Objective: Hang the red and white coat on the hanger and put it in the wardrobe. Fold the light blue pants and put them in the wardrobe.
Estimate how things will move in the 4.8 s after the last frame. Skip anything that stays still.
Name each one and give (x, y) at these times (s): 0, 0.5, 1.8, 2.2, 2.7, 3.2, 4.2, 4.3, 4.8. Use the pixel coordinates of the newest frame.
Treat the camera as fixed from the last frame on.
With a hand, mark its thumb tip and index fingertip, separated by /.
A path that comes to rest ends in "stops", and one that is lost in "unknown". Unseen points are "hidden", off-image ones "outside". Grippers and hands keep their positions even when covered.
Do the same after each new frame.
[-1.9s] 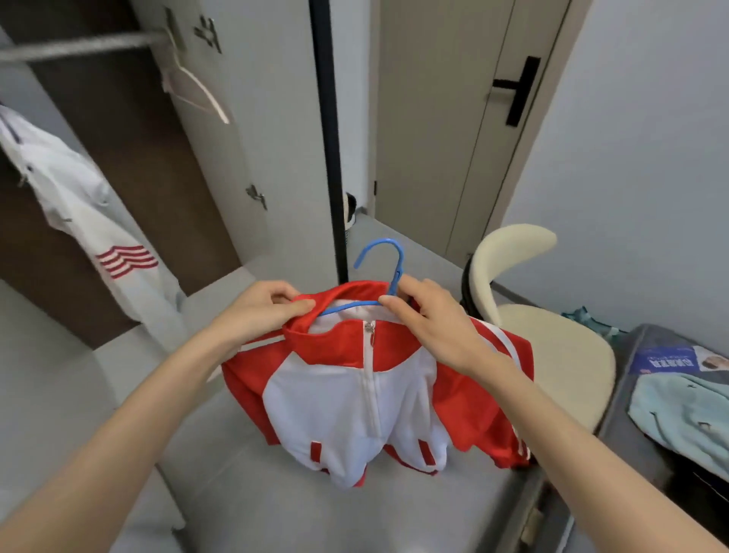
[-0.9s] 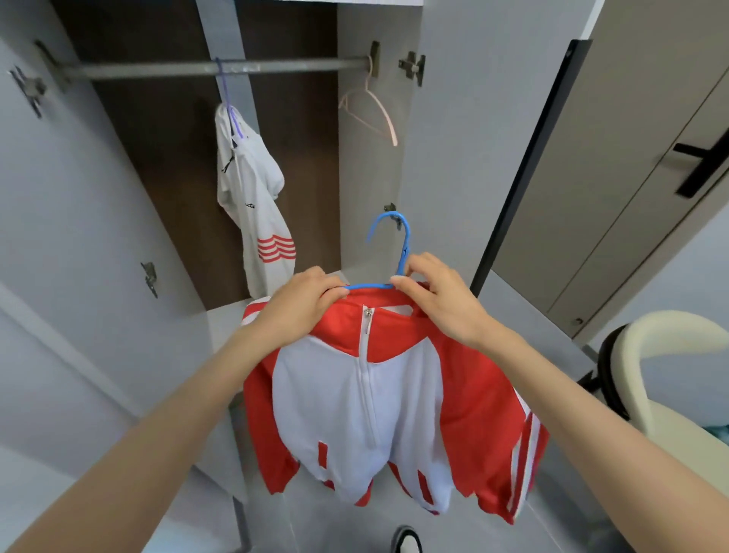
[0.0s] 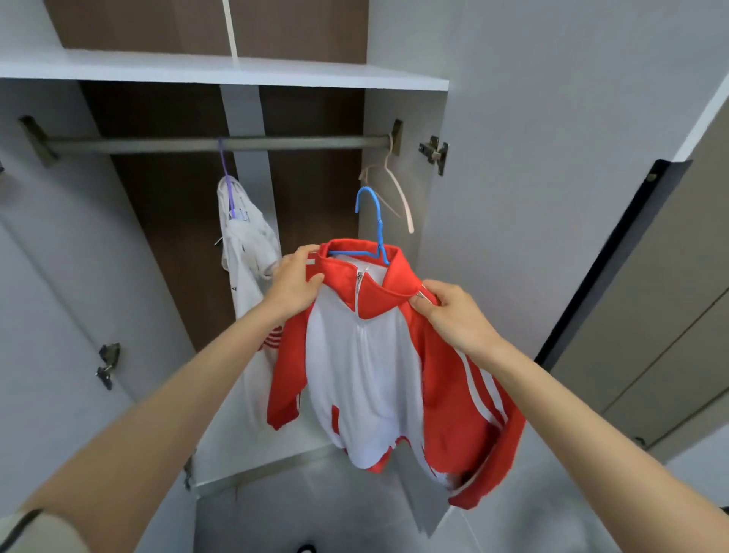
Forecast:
red and white coat: (382, 365) (367, 281) (307, 277) stops
blue hanger: (379, 242) (360, 163) (284, 159) stops
left hand: (321, 272)/(321, 251) (309, 188)/(305, 165) (310, 182)/(310, 155) (387, 268)/(389, 243) (522, 457)/(535, 438) outside outside outside outside
right hand: (412, 296)/(417, 311) (366, 205)/(364, 211) (349, 201)/(353, 197) (429, 304)/(425, 298) (611, 550)/(602, 539) outside unknown

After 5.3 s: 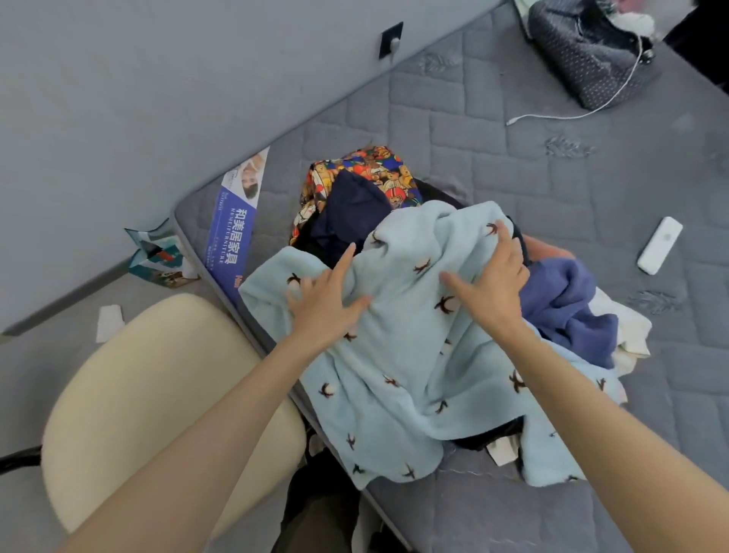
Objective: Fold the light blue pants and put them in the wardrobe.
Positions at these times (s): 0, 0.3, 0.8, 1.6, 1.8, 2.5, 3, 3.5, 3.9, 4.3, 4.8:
light blue pants: (416, 331) (402, 345) (418, 362) (384, 377) (362, 429) outside hidden hidden hidden hidden hidden
left hand: (366, 292)/(351, 249) (353, 366)/(347, 358) (394, 361)/(393, 344) (230, 468)/(240, 438) outside unknown
right hand: (444, 275)/(494, 229) (425, 334)/(428, 309) (409, 305)/(447, 282) (474, 483)/(459, 460) outside unknown

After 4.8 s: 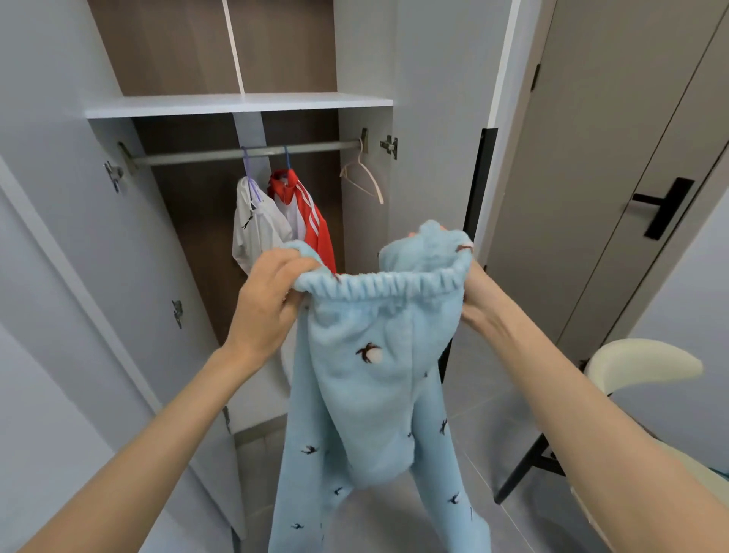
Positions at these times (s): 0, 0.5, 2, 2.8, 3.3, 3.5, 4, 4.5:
light blue pants: (370, 382) (380, 408) (342, 434) (383, 433) (369, 412) (381, 422) (537, 479) outside
left hand: (305, 271)/(313, 260) (352, 302)/(366, 292) (306, 351)/(318, 332) (344, 348)/(346, 338) (367, 331)/(366, 304) (378, 321)/(380, 315) (537, 361)/(527, 337) outside
right hand: (427, 260)/(421, 249) (380, 280)/(394, 271) (380, 355)/(383, 365) (422, 340)/(429, 355) (442, 335)/(450, 321) (450, 328)/(466, 294) (624, 382)/(684, 423) outside

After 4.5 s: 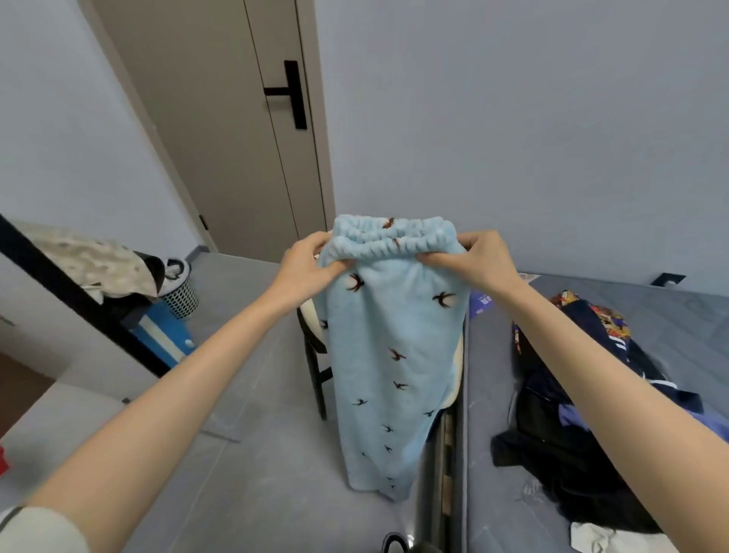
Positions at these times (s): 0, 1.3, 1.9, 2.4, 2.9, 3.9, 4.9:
light blue pants: (390, 348) (412, 288) (411, 316) (411, 307) (411, 317) (417, 292) (408, 324)
left hand: (353, 260)/(345, 244) (401, 256)/(402, 247) (403, 302)/(395, 301) (399, 292)/(392, 274) (400, 295)/(402, 289) (402, 258)/(409, 250) (397, 314)/(401, 301)
right hand: (418, 255)/(453, 271) (440, 261)/(443, 255) (425, 307)/(443, 304) (432, 300)/(431, 282) (426, 297)/(425, 288) (450, 259)/(447, 251) (420, 316)/(420, 302)

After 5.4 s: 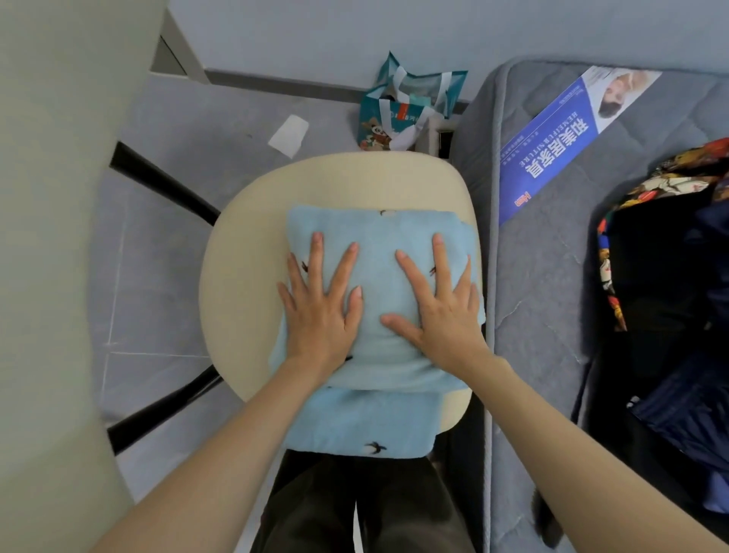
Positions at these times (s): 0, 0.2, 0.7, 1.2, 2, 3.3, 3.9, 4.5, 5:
light blue pants: (378, 325) (379, 325) (374, 331) (385, 265) (359, 344) (364, 353) outside hidden hidden
left hand: (357, 287)/(350, 246) (352, 262)/(350, 238) (351, 272)/(345, 229) (334, 163)/(353, 127) (349, 263)/(349, 232) (344, 302)/(282, 266) outside unknown
right hand: (378, 316)/(403, 252) (422, 274)/(419, 210) (416, 272)/(423, 229) (498, 170)/(485, 123) (390, 299)/(402, 251) (380, 313)/(448, 277) outside unknown

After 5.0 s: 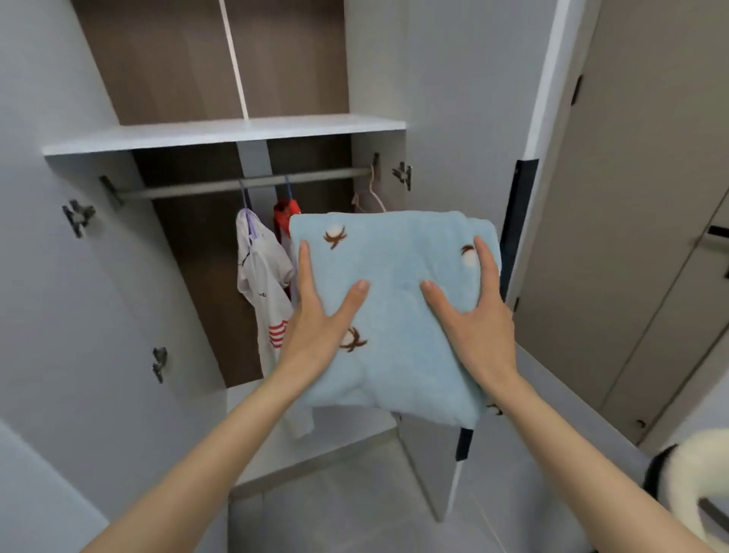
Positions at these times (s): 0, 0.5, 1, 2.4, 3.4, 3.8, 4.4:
light blue pants: (393, 314) (316, 154) (309, 92) (331, 102) (334, 95) stops
left hand: (363, 276)/(300, 235) (275, 91)/(228, 68) (278, 33)/(240, 19) (321, 112)/(315, 79) (297, 78)/(295, 54) (294, 171)/(298, 146) (542, 309)/(560, 284)
right hand: (426, 280)/(480, 232) (332, 87)/(366, 58) (318, 32)/(341, 11) (349, 105)/(337, 76) (344, 88)/(338, 79) (364, 186)/(354, 177) (648, 387)/(635, 362)

